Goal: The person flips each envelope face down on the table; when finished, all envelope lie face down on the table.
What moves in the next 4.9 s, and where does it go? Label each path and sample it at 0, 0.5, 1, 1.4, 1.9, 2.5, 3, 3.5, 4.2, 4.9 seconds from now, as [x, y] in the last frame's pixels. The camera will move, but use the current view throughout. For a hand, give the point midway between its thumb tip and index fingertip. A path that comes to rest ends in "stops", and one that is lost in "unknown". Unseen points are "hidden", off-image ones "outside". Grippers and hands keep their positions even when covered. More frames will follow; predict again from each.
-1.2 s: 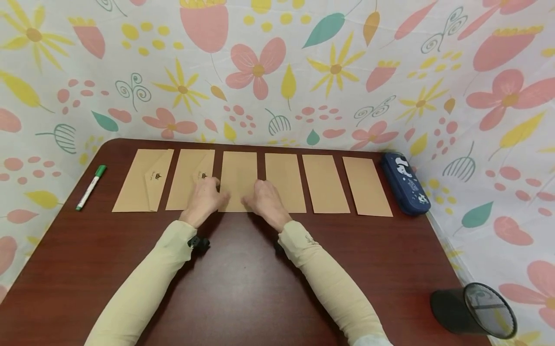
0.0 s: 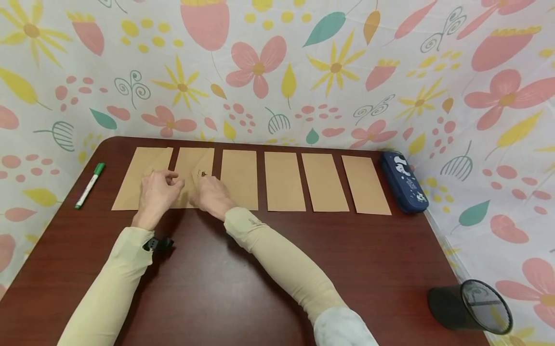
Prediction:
brown paper envelope: [192, 177] [191, 176] [191, 174] [192, 172] [191, 168] [194, 167] [196, 165] [197, 162] [190, 159] [187, 160]
left hand: [188, 177] [183, 180] [181, 181] [187, 181] [186, 177] [187, 179] [193, 183] [205, 170] [198, 174] [186, 169]
right hand: [207, 198] [213, 197] [222, 198] [224, 199] [221, 182] [219, 176] [215, 174] [208, 172] [196, 177] [213, 174]

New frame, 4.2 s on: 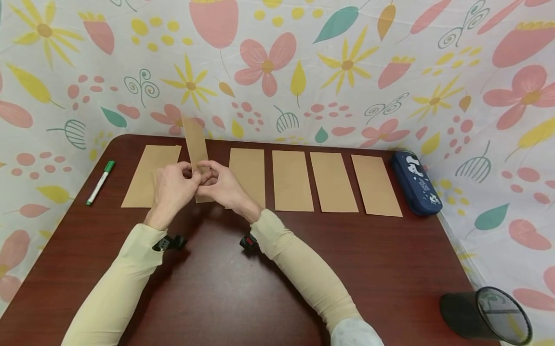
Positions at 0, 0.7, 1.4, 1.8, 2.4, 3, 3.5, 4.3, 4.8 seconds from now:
brown paper envelope: [198, 159] [195, 159] [199, 172] [199, 176] stops
left hand: [206, 173] [194, 168] [194, 178] [194, 183] [194, 191] [172, 169] [147, 176] [146, 188] [143, 187]
right hand: [204, 177] [220, 173] [224, 184] [223, 194] [223, 195] [207, 191] [175, 201] [168, 191] [174, 192]

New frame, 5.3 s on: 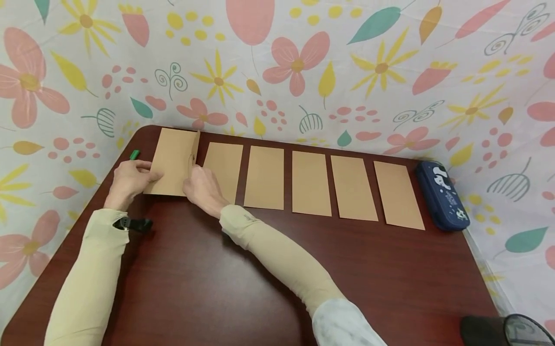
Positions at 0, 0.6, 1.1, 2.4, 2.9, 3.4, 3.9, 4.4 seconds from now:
brown paper envelope: [172, 161] [170, 157] [173, 156] [164, 146] [166, 150] [171, 162] [174, 167] [174, 168]
left hand: [167, 169] [165, 162] [168, 166] [161, 157] [158, 159] [163, 168] [166, 173] [172, 163]
right hand: [201, 183] [198, 168] [195, 171] [174, 168] [188, 168] [189, 180] [191, 187] [190, 180]

